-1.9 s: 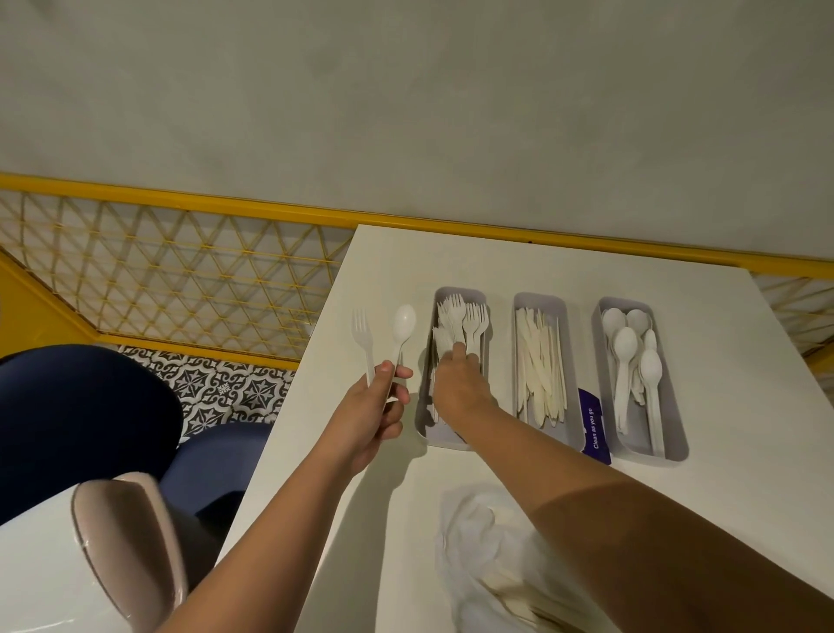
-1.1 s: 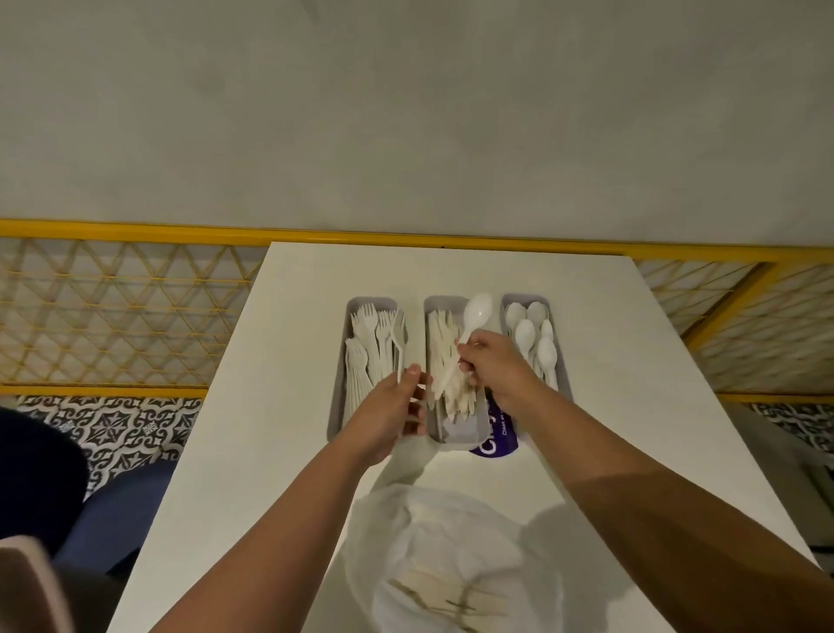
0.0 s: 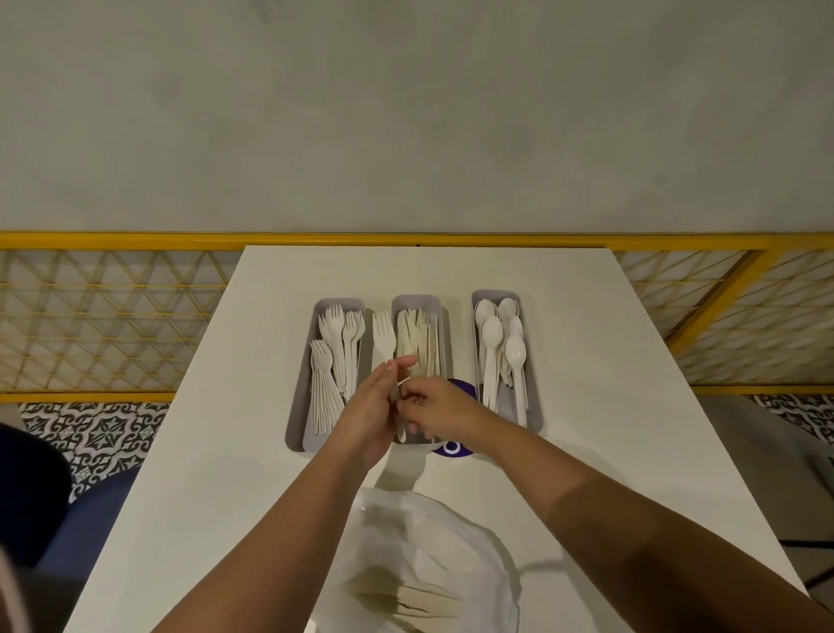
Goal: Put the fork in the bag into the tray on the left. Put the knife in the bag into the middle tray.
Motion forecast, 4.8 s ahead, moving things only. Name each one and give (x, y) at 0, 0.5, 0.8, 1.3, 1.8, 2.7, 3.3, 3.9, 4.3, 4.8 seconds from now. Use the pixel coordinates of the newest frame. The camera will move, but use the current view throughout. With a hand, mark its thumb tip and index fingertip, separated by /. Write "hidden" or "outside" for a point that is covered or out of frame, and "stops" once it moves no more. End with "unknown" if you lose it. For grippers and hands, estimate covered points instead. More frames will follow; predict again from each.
white plastic bag: (420, 569) (420, 569) (420, 569) (420, 569) (429, 582) (406, 556) (406, 587) (401, 600) stops
white plastic fork: (390, 365) (345, 378) (334, 364) (323, 371) (320, 394) (320, 394) (320, 394) hidden hidden hidden
bunch of white plastic cutlery: (414, 602) (414, 602) (414, 602) (414, 602) (408, 591) (398, 572) (420, 499) (384, 509) (372, 472) (368, 458)
left hand: (393, 362)/(421, 363) (303, 388)/(307, 382) (286, 424)/(282, 398) (280, 422)/(284, 401) (379, 583)/(355, 554) (316, 563)/(332, 497) (359, 519)/(361, 493) (395, 462)/(420, 483) (382, 437)/(407, 437) (382, 420)/(399, 420)
right hand: (400, 403)/(399, 416) (352, 391)/(353, 403) (344, 392)/(339, 391) (334, 396)/(332, 387) (384, 621)/(381, 568) (406, 617)/(402, 580) (398, 505)/(388, 518) (335, 519)/(342, 522) (371, 459)/(382, 427) (390, 438)/(382, 455)

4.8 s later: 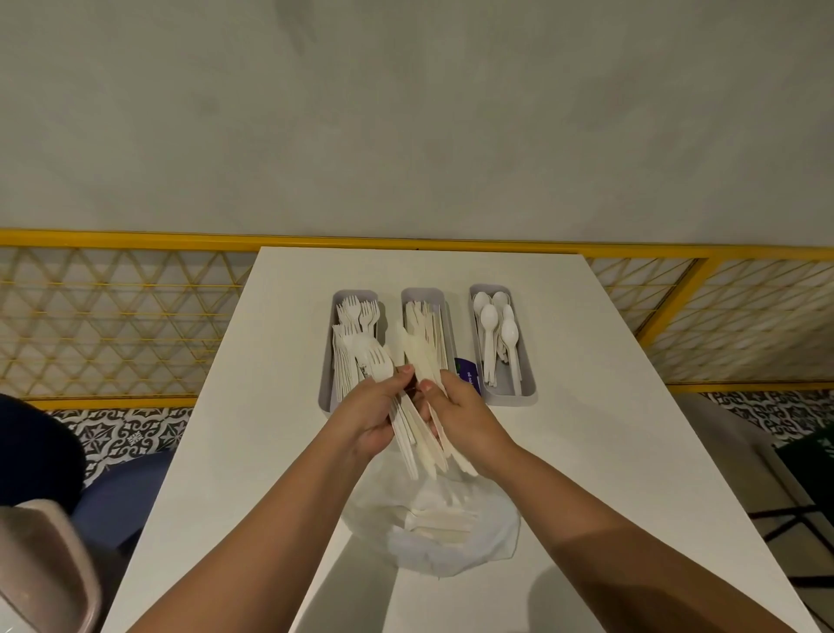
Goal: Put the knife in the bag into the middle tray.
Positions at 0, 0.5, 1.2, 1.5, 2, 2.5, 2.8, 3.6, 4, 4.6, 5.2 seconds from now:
bunch of white plastic cutlery: (401, 403) (399, 402) (404, 402) (403, 406) (394, 406) (396, 404) (390, 407) (382, 388) (363, 368) (369, 363) (376, 362)
bunch of cream plastic knives: hidden (444, 407) (446, 369) (444, 385) (448, 396) (440, 379) (444, 380) (435, 317) (442, 341) (429, 338) (432, 325)
left hand: (416, 368)/(429, 369) (418, 371)/(424, 374) (418, 368)/(424, 368) (414, 379)/(419, 378) (411, 377)/(413, 380) (415, 371)/(418, 373) (413, 370)/(418, 380) (407, 346)/(419, 362) (382, 333)/(394, 348) (381, 328)/(397, 333) (385, 326)/(404, 323)
right hand: (424, 381)/(415, 397) (430, 373)/(408, 381) (436, 381)/(413, 368) (425, 413)/(413, 394) (444, 423)/(429, 410) (421, 379)/(428, 394) (429, 373)/(423, 383) (426, 313)/(419, 318) (441, 341)/(444, 327) (426, 337)/(420, 317) (386, 356)/(377, 370)

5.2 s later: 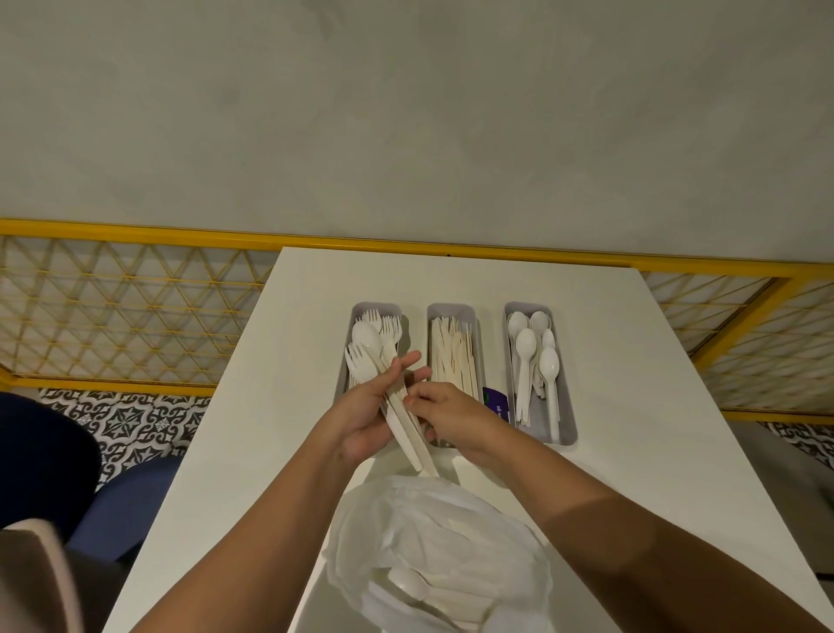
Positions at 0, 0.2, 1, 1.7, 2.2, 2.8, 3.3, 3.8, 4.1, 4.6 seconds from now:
bunch of white plastic cutlery: (391, 402) (385, 398) (376, 401) (361, 402) (379, 411) (375, 405) (385, 405) (432, 409) (436, 416) (426, 402)
bunch of cream plastic knives: hidden (423, 407) (448, 378) (445, 379) (450, 362) hidden hidden hidden hidden hidden
cream plastic knife: hidden hidden (409, 417) (398, 418) (397, 401) (452, 380) hidden hidden hidden hidden
white plastic spoon: (380, 365) (381, 367) (368, 369) (355, 370) (360, 372) (366, 374) (376, 373) (480, 359) (544, 368) (525, 362)
left hand: (404, 361)/(426, 357) (401, 363)/(425, 362) (387, 362)/(410, 372) (372, 361)/(396, 370) (395, 370)/(404, 386) (385, 372)/(413, 380) (395, 371)/(424, 379) (441, 372)/(465, 377) (441, 376)/(468, 393) (415, 368)/(439, 384)
right hand: (403, 396)/(392, 410) (416, 387)/(399, 396) (440, 383)/(430, 384) (448, 397)/(435, 393) (398, 408)/(403, 411) (453, 383)/(452, 383) (407, 371)/(407, 371) (471, 386)/(481, 389) (529, 393)/(534, 378) (504, 389)/(506, 367)

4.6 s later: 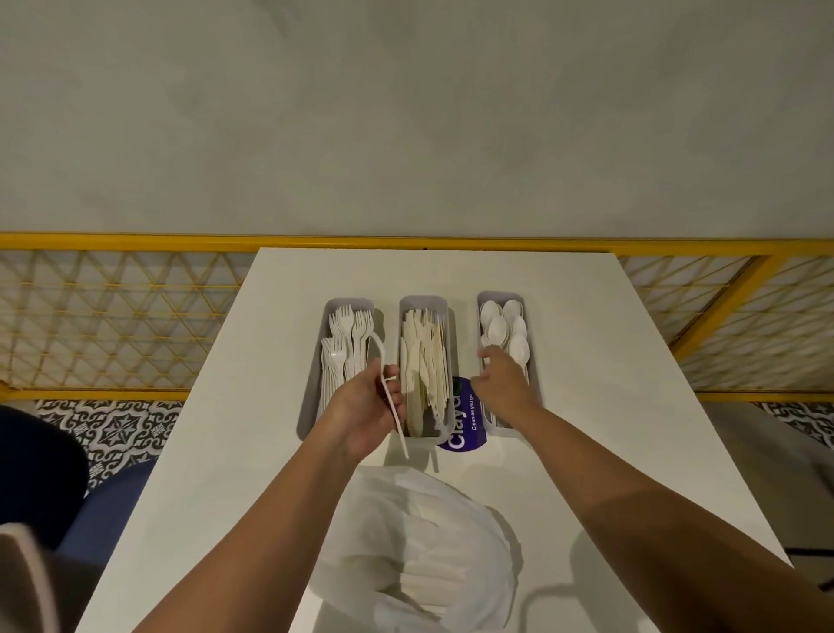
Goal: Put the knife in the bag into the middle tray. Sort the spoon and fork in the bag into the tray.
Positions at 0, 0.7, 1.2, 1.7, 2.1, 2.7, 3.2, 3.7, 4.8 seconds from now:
white plastic bag: (414, 552) (414, 552) (414, 552) (427, 550) (422, 549) (413, 547) (417, 540) (415, 528) (414, 487)
bunch of white plastic cutlery: (388, 392) (361, 374) (353, 362) hidden hidden hidden hidden hidden hidden
small bunch of white plastic cutlery: hidden hidden hidden hidden (392, 585) (397, 574) (407, 581) (428, 543) (516, 470)
left hand: (378, 359)/(400, 373) (311, 382)/(314, 378) (304, 412)/(304, 391) (358, 478)/(353, 472) (370, 604)/(361, 507) (349, 600)/(346, 493) (349, 576)/(350, 485) (346, 564)/(353, 484) (331, 512)/(321, 478)
right hand: (471, 377)/(475, 355) (364, 386)/(364, 373) (355, 383)/(356, 365) (359, 470)/(363, 471) (405, 620)/(402, 551) (418, 601)/(407, 564) (432, 585)/(417, 555) (441, 562)/(438, 538) (500, 432)/(483, 440)

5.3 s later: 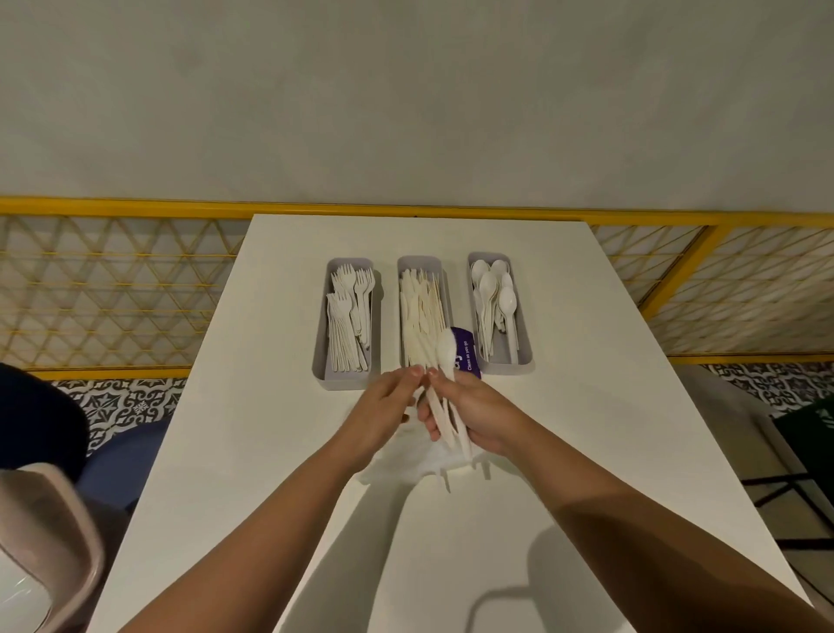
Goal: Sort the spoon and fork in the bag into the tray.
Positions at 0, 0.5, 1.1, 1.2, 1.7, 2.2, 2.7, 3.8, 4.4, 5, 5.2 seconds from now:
small bunch of white plastic cutlery: (443, 398) (400, 387) (407, 371) (410, 369) (433, 353) (424, 338) (429, 347) (300, 353) (309, 360) (366, 338) (424, 316)
white plastic spoon: (451, 372) (401, 359) (415, 348) (419, 344) (466, 319) (506, 314) stops
white plastic forks: hidden hidden hidden hidden (444, 377) (439, 357) (433, 369) (359, 308) (351, 319) (343, 321) (343, 321)
left hand: (421, 366)/(437, 387) (401, 357)/(418, 366) (408, 348)/(416, 354) (411, 343)/(421, 348) (429, 324)/(452, 331) (416, 311)/(442, 315) (433, 322)/(454, 329) (297, 327)/(325, 332) (299, 339)/(312, 336) (364, 323)/(366, 332) (389, 337)/(390, 328)
right hand: (426, 370)/(407, 387) (414, 362)/(402, 395) (425, 352)/(423, 348) (427, 350)/(424, 350) (466, 322)/(464, 335) (495, 318)/(496, 319) (430, 310)/(422, 319) (368, 335)/(371, 336) (360, 341)/(351, 324) (373, 351)/(376, 361) (421, 328)/(429, 328)

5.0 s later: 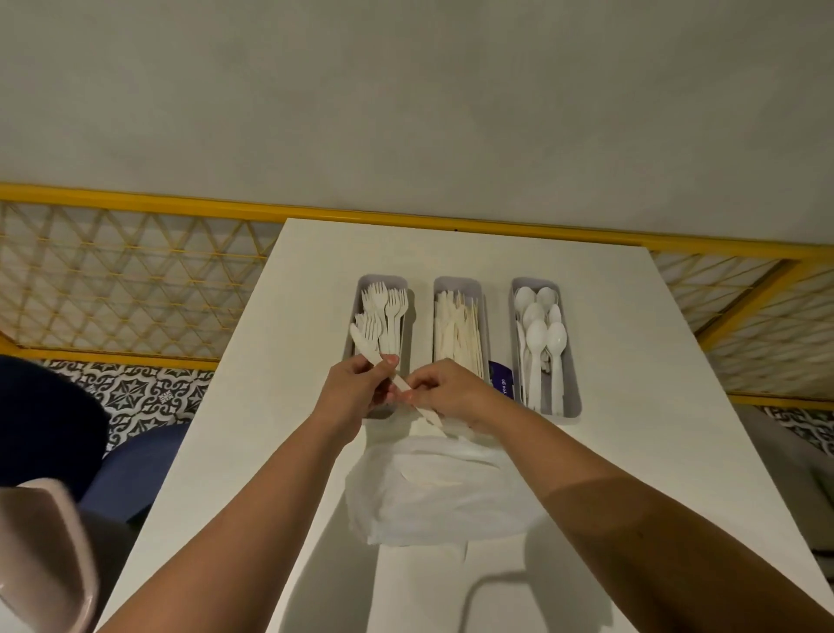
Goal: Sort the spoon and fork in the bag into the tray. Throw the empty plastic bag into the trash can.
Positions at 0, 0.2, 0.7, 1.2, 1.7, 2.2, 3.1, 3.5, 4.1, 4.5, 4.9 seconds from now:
white plastic bag: (443, 492) (443, 492) (443, 492) (443, 492) (445, 480) (425, 445) (439, 457) (440, 432) (421, 408) (412, 389) (356, 422)
small bunch of white plastic cutlery: (395, 377) (461, 354) (465, 349) (460, 353) (460, 353) (460, 353) hidden hidden hidden hidden hidden
left hand: (394, 359)/(396, 369) (420, 375)/(422, 363) (428, 382)/(426, 358) (413, 396)/(417, 396) (391, 496)/(363, 463) (319, 487)/(336, 496) (464, 539)/(463, 499) (466, 415)/(469, 396) (441, 379)/(432, 385) (328, 357)/(388, 382) (378, 448)/(372, 413)
right hand: (403, 394)/(405, 405) (457, 367)/(466, 369) (470, 353)/(471, 350) (474, 411)/(477, 402) (504, 511)/(493, 444) (539, 456)/(507, 442) (525, 405)/(513, 425) (444, 467)/(422, 453) (404, 458)/(389, 429) (417, 412)/(396, 399) (350, 442)/(312, 446)

